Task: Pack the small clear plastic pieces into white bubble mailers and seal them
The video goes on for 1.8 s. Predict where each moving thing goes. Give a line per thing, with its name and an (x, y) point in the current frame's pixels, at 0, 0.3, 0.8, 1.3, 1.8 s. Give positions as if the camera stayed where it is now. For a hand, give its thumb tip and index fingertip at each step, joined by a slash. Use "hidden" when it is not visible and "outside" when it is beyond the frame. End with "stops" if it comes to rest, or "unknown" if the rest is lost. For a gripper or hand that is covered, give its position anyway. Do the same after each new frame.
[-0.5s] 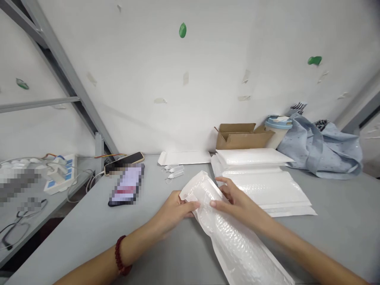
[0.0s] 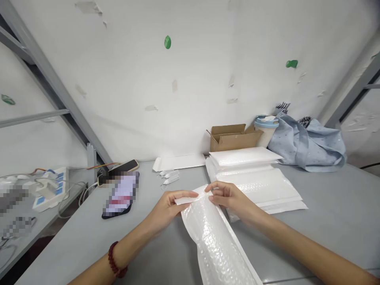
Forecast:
white bubble mailer: (217, 244) (216, 247) (235, 248) (255, 156) (258, 170)
left hand: (193, 204)/(199, 196) (197, 213)/(202, 206) (206, 222)/(214, 226) (222, 150)/(225, 159) (184, 166)/(184, 162)
right hand: (209, 197)/(208, 195) (207, 196)/(211, 198) (205, 212)/(202, 205) (206, 259)/(202, 262) (205, 219)/(212, 229)

